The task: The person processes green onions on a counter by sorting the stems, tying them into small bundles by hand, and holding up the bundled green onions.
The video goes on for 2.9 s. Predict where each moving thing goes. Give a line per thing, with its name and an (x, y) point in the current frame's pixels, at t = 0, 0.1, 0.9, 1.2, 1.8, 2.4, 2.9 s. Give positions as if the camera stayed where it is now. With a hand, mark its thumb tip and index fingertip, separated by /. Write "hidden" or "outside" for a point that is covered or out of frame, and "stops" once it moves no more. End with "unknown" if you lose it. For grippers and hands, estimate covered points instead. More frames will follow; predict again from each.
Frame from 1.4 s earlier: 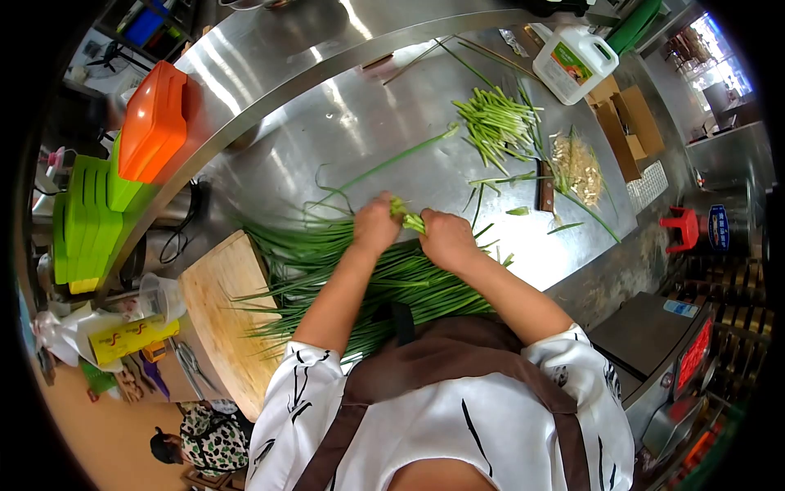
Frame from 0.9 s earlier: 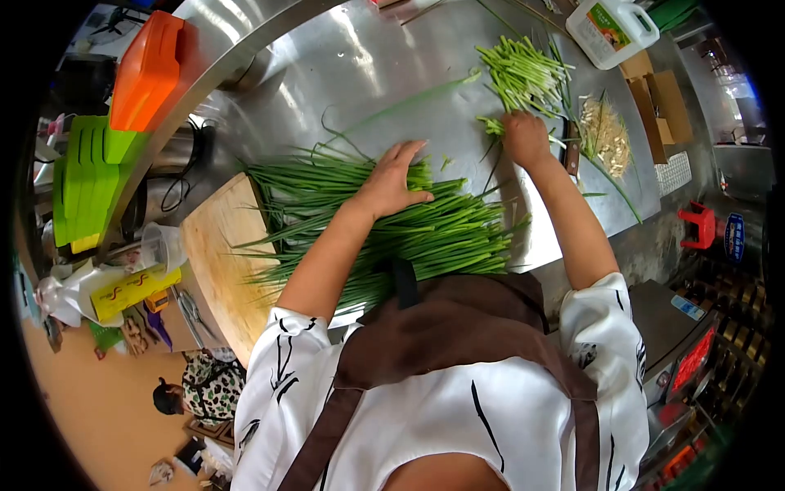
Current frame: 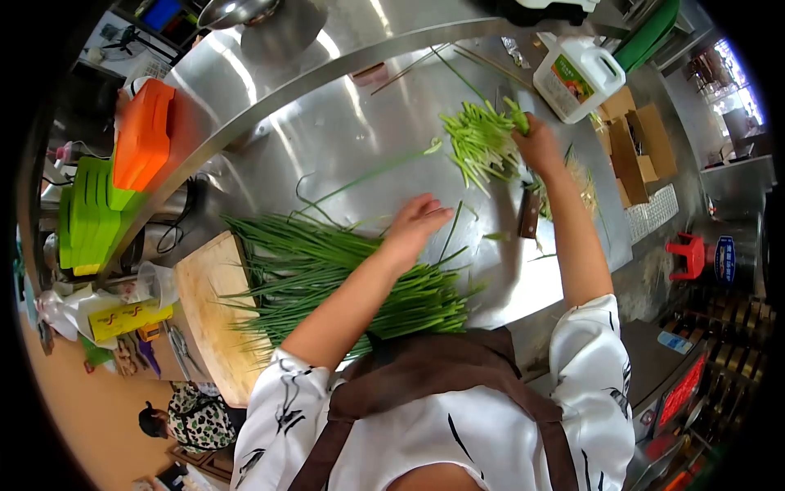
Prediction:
bunch of trimmed green onion stems: (480, 141) (480, 141) (464, 136) (469, 123) (438, 138) (354, 180) (272, 263)
short green onion piece: hidden hidden (513, 125) (513, 125) (513, 125) (513, 125) (453, 122)
short green onion piece: hidden hidden hidden hidden (461, 123) (461, 123) (444, 120)
left hand: (448, 211)/(434, 196) (469, 176)/(455, 175) (475, 140)/(470, 133) (486, 139)/(475, 120) (434, 137)/(449, 131) (329, 170)/(342, 149) (249, 270)/(262, 234)
right hand: (513, 131)/(518, 122) (499, 125)/(503, 114) (475, 99)/(457, 124) (508, 98)/(467, 110) (463, 147)/(468, 143) (533, 145)/(545, 131) (465, 135)/(468, 128)

